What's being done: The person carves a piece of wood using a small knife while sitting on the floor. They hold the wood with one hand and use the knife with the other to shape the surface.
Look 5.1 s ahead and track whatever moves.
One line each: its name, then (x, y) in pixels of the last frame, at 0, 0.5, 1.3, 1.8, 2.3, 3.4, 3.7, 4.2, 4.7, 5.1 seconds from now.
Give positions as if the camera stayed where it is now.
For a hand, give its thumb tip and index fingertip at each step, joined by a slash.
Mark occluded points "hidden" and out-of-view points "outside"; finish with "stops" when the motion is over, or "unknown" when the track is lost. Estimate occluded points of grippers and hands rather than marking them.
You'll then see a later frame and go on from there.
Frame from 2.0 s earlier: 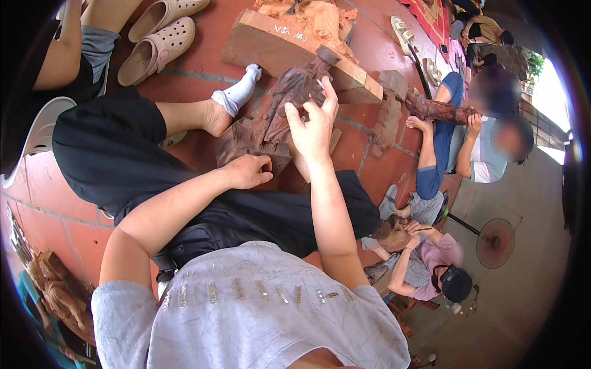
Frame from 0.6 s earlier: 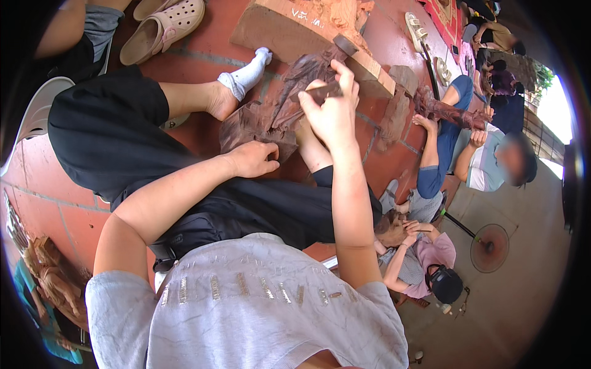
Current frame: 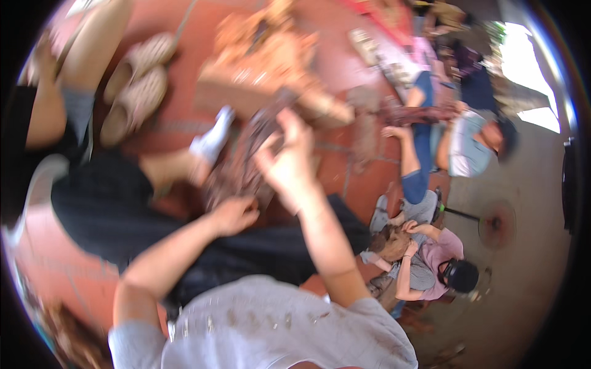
flat metal carving blade: (277, 146) (283, 139) (295, 132) (274, 153) (278, 152) (277, 148) (276, 154) (279, 147) (300, 125) (309, 166)
right hand: (272, 138)/(288, 113) (270, 147)/(277, 144) (275, 141)/(283, 138) (267, 150)/(276, 150) (270, 148)/(279, 147) (267, 145)/(279, 149) (269, 146)/(277, 142) (269, 144)/(279, 141) (282, 133)/(289, 129) (296, 166)/(296, 165)

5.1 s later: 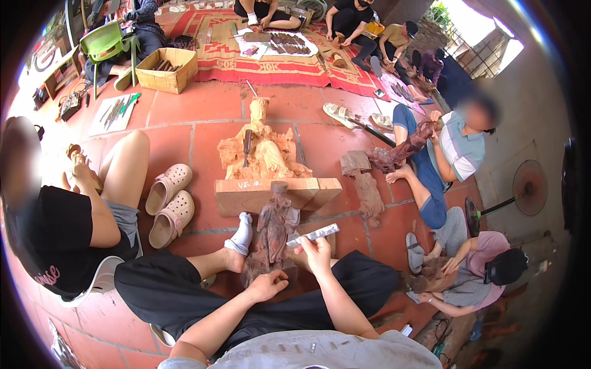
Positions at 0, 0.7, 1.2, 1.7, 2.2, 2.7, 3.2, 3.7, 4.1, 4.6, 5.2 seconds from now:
flat metal carving blade: (313, 235) (324, 242) (289, 257) (291, 253) (293, 250) (294, 232) (271, 240) (293, 225) (295, 217) (304, 224) (294, 228)
left hand: (287, 283)/(284, 277) (274, 264)/(274, 246) (278, 298)/(279, 282) (272, 286)/(274, 277) (279, 284)/(278, 278) (278, 286)/(278, 280) (274, 281)/(274, 276) (287, 283)/(287, 278) (290, 281)/(289, 279) (283, 284)/(282, 279) (280, 286)/(280, 280)
right hand: (302, 238)/(303, 238) (314, 239)/(316, 236) (273, 250)/(279, 250) (270, 252)/(275, 249) (279, 252)/(282, 247) (279, 243)/(283, 241) (266, 248)/(270, 241) (282, 237)/(286, 234) (283, 229)/(287, 223) (287, 232)/(290, 230) (280, 241)/(282, 236)

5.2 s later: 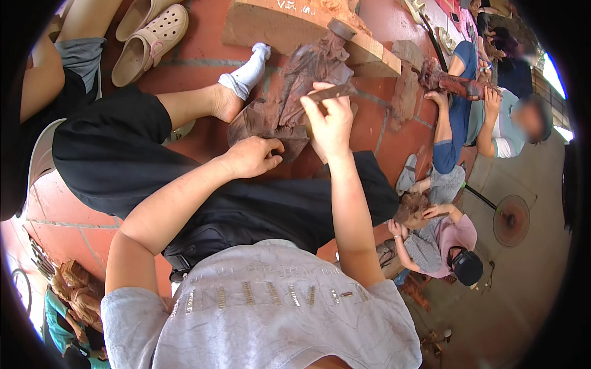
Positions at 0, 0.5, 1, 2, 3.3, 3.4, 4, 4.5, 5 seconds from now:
flat metal carving blade: (331, 92) (324, 116) (341, 106) (322, 94) (329, 90) (340, 85) (337, 76) (339, 85) (352, 74)
left hand: (278, 160)/(278, 150) (279, 160)/(279, 150) (278, 160)/(279, 151) (280, 160)/(279, 151) (280, 161)/(279, 152) (280, 161)/(279, 151) (280, 160)/(280, 152) (292, 152)/(291, 147) (290, 150)/(289, 148)
right hand: (303, 101)/(310, 96) (303, 110)/(307, 107) (312, 102)/(315, 99) (298, 103)/(306, 103) (303, 97)/(310, 92) (308, 92)/(316, 86) (308, 87)/(316, 85) (317, 87)/(324, 81) (328, 77)/(330, 74)

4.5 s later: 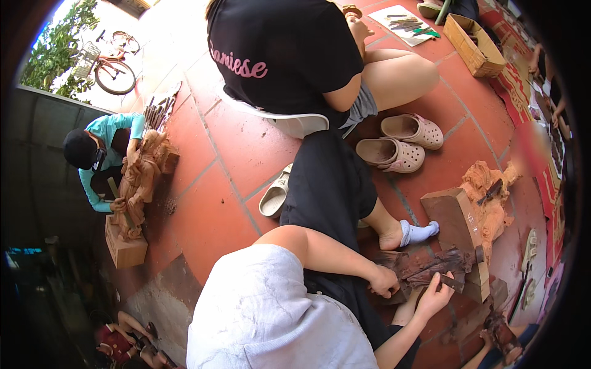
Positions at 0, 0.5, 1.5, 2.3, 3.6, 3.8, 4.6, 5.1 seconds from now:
flat metal carving blade: (450, 281) (460, 280) (460, 284) (457, 284) (469, 283) (462, 280) (466, 306) (463, 291)
right hand: (439, 274)/(445, 273) (449, 273)/(450, 272) (448, 278)/(453, 276) (445, 277)/(449, 275) (458, 276)/(458, 274) (449, 275)/(453, 273) (468, 289)/(468, 287) (453, 278)/(453, 280)

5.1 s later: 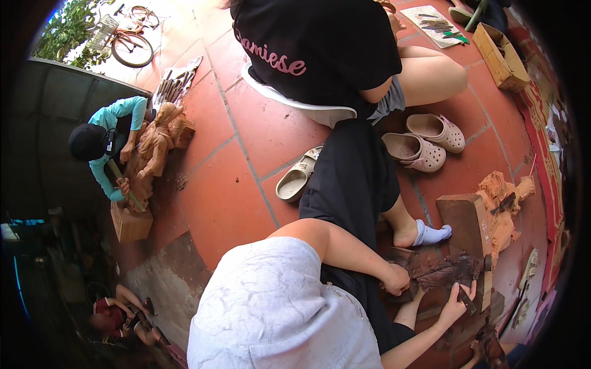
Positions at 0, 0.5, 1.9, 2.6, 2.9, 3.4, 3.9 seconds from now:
flat metal carving blade: (466, 299) (464, 293) (458, 276) (460, 305) (451, 297) (451, 279) (459, 280)
dark reddish-brown wooden statue: (437, 272) (435, 272) (433, 253) (432, 267) (434, 263) stops
right hand: (459, 284)/(458, 286) (456, 280)/(457, 281) (450, 272)/(453, 273) (454, 288)/(458, 287) (446, 280)/(448, 283) (445, 273)/(450, 276) (449, 273)/(453, 277)

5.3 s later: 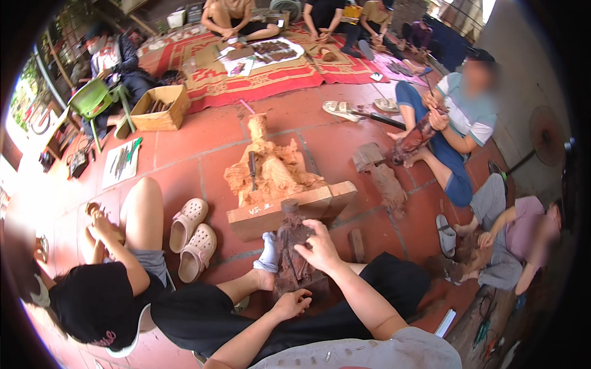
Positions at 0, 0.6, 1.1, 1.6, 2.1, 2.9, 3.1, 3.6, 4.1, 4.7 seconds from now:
flat metal carving blade: (307, 245) (323, 241) (336, 238) (327, 234) (329, 222) (333, 220) (339, 218) (397, 181) (369, 195) (342, 219)
dark reddish-brown wooden statue: (294, 253) (295, 251) (301, 249) (299, 248) (300, 244) (303, 245) (301, 244) (302, 253) (303, 247) (305, 248)
left hand: (311, 300)/(311, 295) (312, 296)/(312, 293) (318, 293)/(317, 292) (315, 292)/(316, 292) (316, 290)/(317, 290) (317, 290)/(318, 288) (308, 286)/(309, 281) (271, 279)/(270, 276) (296, 280)/(287, 263) (307, 272)/(290, 258)
right hand: (296, 249)/(302, 242) (303, 243)/(306, 237) (317, 241)/(320, 239) (313, 240)/(313, 228) (315, 234)/(315, 228) (316, 231)/(317, 213) (320, 229)/(321, 208) (374, 187)/(372, 186) (351, 195)/(343, 193) (324, 220)/(321, 217)

